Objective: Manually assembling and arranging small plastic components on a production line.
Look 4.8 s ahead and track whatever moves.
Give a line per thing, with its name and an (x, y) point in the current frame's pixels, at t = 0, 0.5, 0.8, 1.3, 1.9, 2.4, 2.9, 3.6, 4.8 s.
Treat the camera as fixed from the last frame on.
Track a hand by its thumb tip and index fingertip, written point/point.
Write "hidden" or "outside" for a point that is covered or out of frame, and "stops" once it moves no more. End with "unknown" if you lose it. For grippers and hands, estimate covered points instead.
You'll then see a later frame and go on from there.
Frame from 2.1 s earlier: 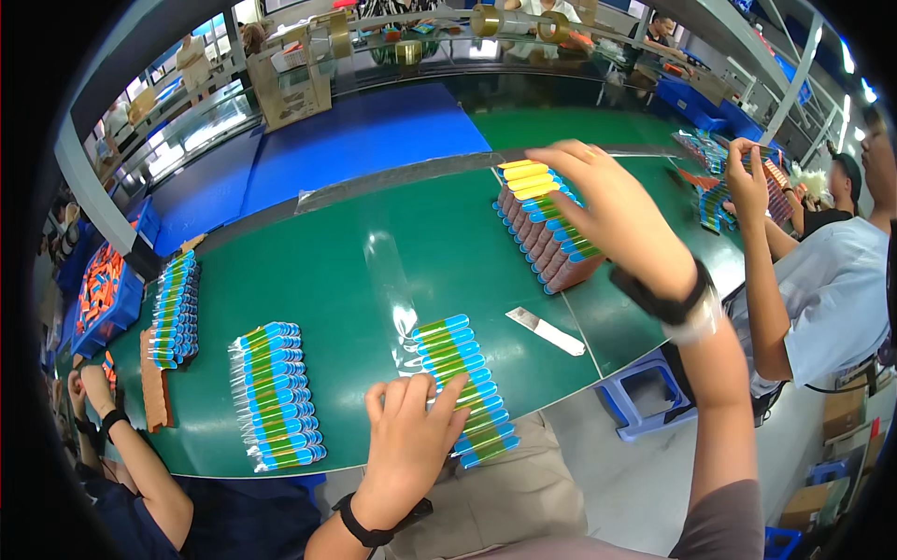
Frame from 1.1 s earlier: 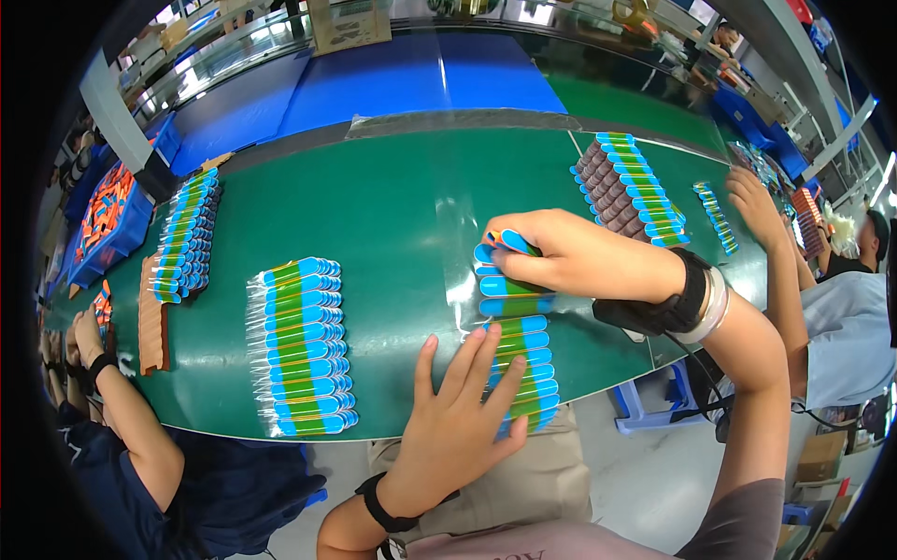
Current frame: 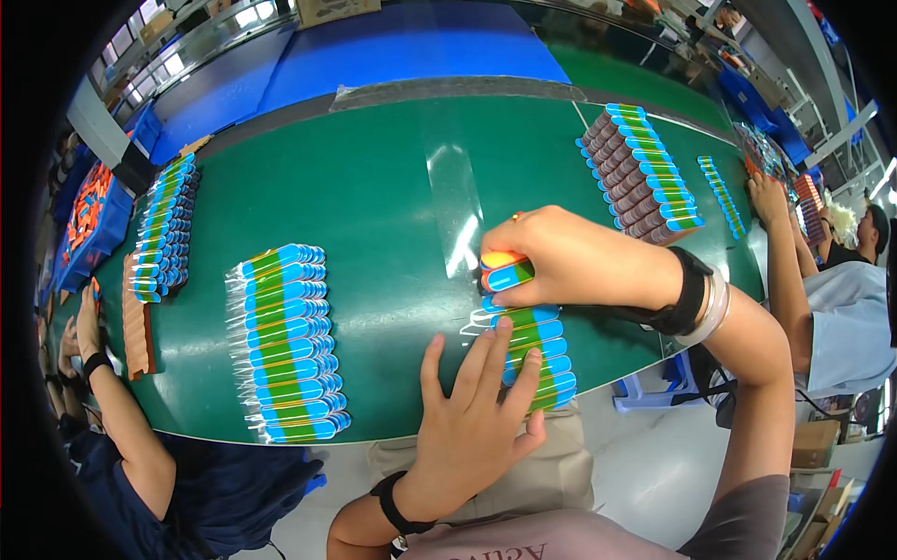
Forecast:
blue-green strip of pieces: (540, 360) (540, 360) (540, 360) (540, 360) (534, 394) hidden hidden hidden hidden
blue-green strip of pieces: (510, 281) (551, 214) (525, 213) (492, 234) (493, 250) (479, 318) (497, 351) (507, 352) (507, 352)
blue-green strip of pieces: hidden hidden hidden hidden (662, 171) (655, 161) (541, 228) (479, 271) (478, 228)
left hand: (529, 412)/(534, 358) (533, 413)/(537, 360) (531, 412)/(535, 360) (542, 420)/(532, 367) (500, 372)/(520, 322) (494, 391)/(513, 365) (504, 389)/(507, 340) (512, 391)/(504, 337) (514, 389)/(508, 338)
right hand: (504, 300)/(498, 270) (563, 179)/(544, 159) (528, 139)/(512, 134) (476, 155)/(462, 143) (627, 112)/(619, 91) (638, 95)/(626, 85) (526, 203)/(536, 194) (466, 288)/(476, 269) (466, 148)/(453, 147)

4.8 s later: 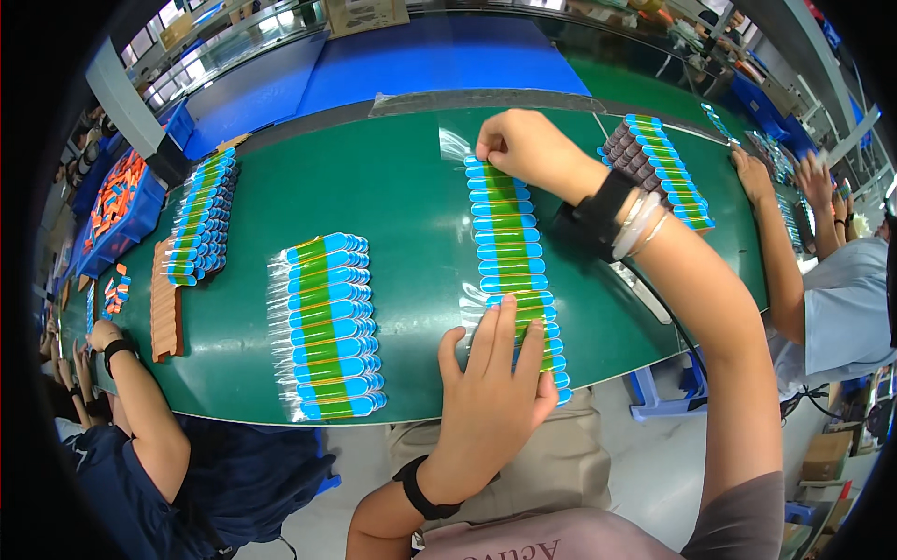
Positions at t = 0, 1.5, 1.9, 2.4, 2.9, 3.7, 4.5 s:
white-handled blade: (642, 293) (574, 462) (552, 454) (531, 449) (536, 440) (623, 301) hidden
blue-green strip of pieces: hidden (536, 446) (550, 466) (534, 464) (536, 460) (542, 445) (378, 397)
blue-green strip of pieces: (534, 344) (542, 360) (543, 359) (540, 353) (540, 349) (517, 335) (526, 354)
left hand: (539, 376)/(535, 326) (506, 467)/(515, 407) (511, 467)/(523, 405) (503, 461)/(517, 404) (504, 459)/(518, 401) (504, 459)/(453, 359) (485, 422)/(480, 367)
right hand: (494, 154)/(483, 153) (626, 462)/(611, 453) (606, 465)/(592, 446) (582, 466)/(561, 447) (579, 458)/(563, 441) (639, 328)/(645, 305) (346, 258)/(356, 241)

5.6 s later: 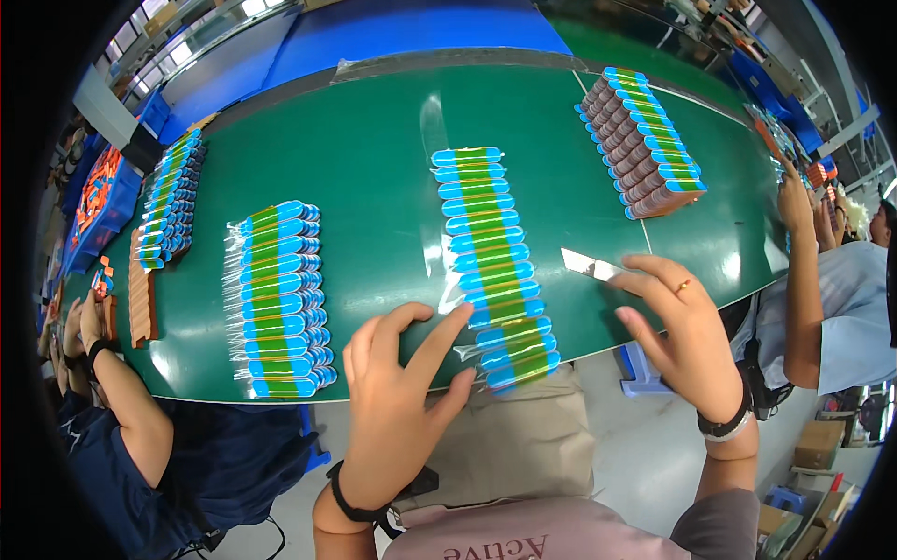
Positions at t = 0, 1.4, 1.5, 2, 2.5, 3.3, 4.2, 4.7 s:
white-handled blade: (594, 267) (485, 393) (505, 391) (508, 295) (548, 271) (528, 293) (605, 238) (605, 238)
blue-green strip of pieces: (514, 350) (500, 410) (509, 407) (473, 421) (314, 386) (274, 301) stops
blue-green strip of pieces: (485, 231) (503, 286) (503, 286) (503, 286) (503, 286) (510, 270) (495, 300) (507, 327)
blue-green strip of pieces: hidden hidden hidden hidden hidden (650, 127) (675, 140) (510, 189)
left hand: (455, 382)/(464, 316) (466, 415)/(468, 349) (465, 420)/(467, 351) (473, 434)/(472, 353) (222, 358)/(218, 365) (202, 255)/(239, 240) (485, 346)/(500, 299) (498, 347)/(500, 278)
right hand: (617, 327)/(616, 292) (550, 410)/(533, 386) (569, 407)/(550, 383) (555, 320)/(537, 292) (576, 294)/(562, 279) (566, 307)/(546, 292) (677, 119)/(673, 91) (500, 224)/(504, 208)

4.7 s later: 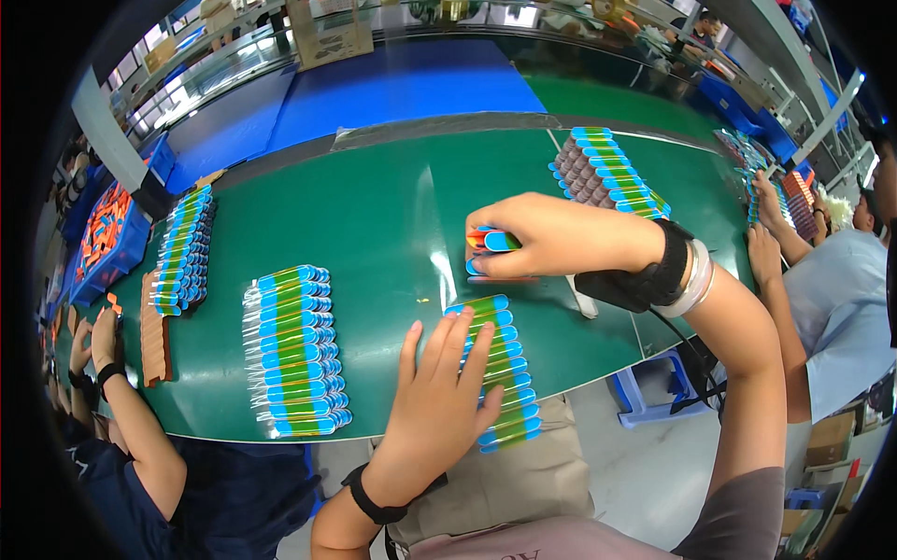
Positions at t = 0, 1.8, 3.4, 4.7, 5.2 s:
blue-green strip of pieces: (495, 252) (466, 244) (492, 327) (490, 345) (490, 345)
blue-green strip of pieces: (617, 171) (617, 171) (474, 212) (458, 253) (472, 224)
left hand: (493, 389)/(490, 329) (499, 396)/(497, 338) (504, 393)/(486, 331) (497, 352)/(479, 301) (496, 352)/(487, 300)
right hand: (488, 283)/(491, 268) (450, 176)/(455, 165) (447, 217)/(467, 216) (450, 272)/(451, 252) (468, 198)/(457, 191)

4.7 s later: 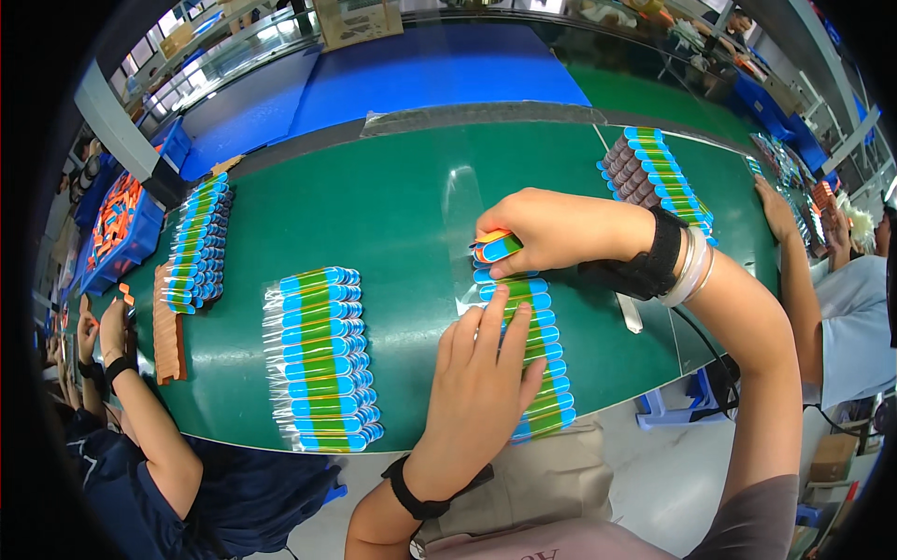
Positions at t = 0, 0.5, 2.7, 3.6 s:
blue-green strip of pieces: (496, 252) (513, 224) stops
right hand: (491, 277)/(492, 253) (515, 199)/(503, 190) unknown

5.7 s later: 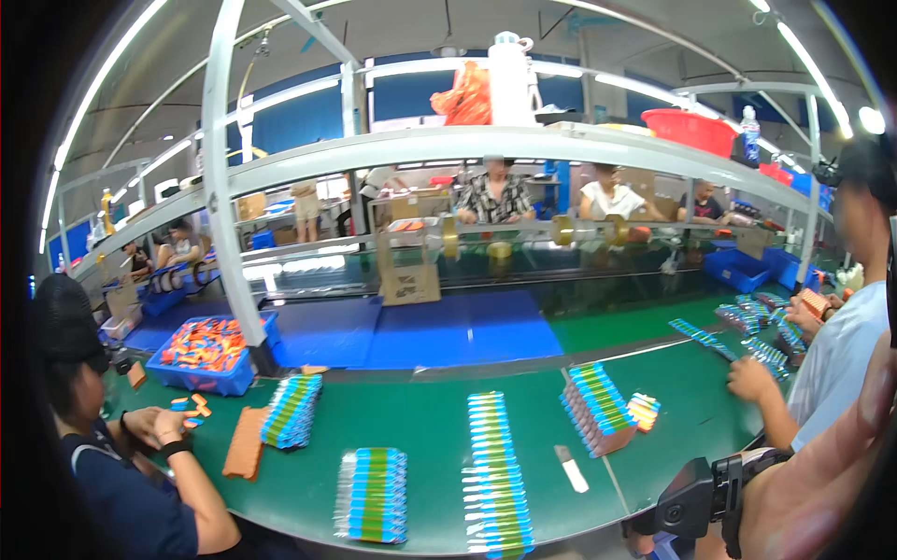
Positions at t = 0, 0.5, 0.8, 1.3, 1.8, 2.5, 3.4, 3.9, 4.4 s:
white-handled blade: (572, 469) (572, 469) (572, 469) (572, 469) (563, 475) outside (496, 555) (527, 559) (546, 494)
blue-green strip of pieces: hidden (511, 550) (511, 550) (511, 550) outside outside outside outside outside
blue-green strip of pieces: (500, 508) (500, 508) (500, 508) (500, 508) (500, 508) (500, 508) (500, 508) (500, 508) (518, 484)
blue-green strip of pieces: (489, 427) (489, 427) (489, 427) (489, 427) (489, 427) (489, 427) (489, 427) (489, 427) (491, 406)
right hand: (741, 542)/(734, 537) outside outside (593, 479)/(593, 462) (586, 479)/(588, 466) outside outside/(516, 551) outside/(549, 555) (553, 503)/(546, 490)

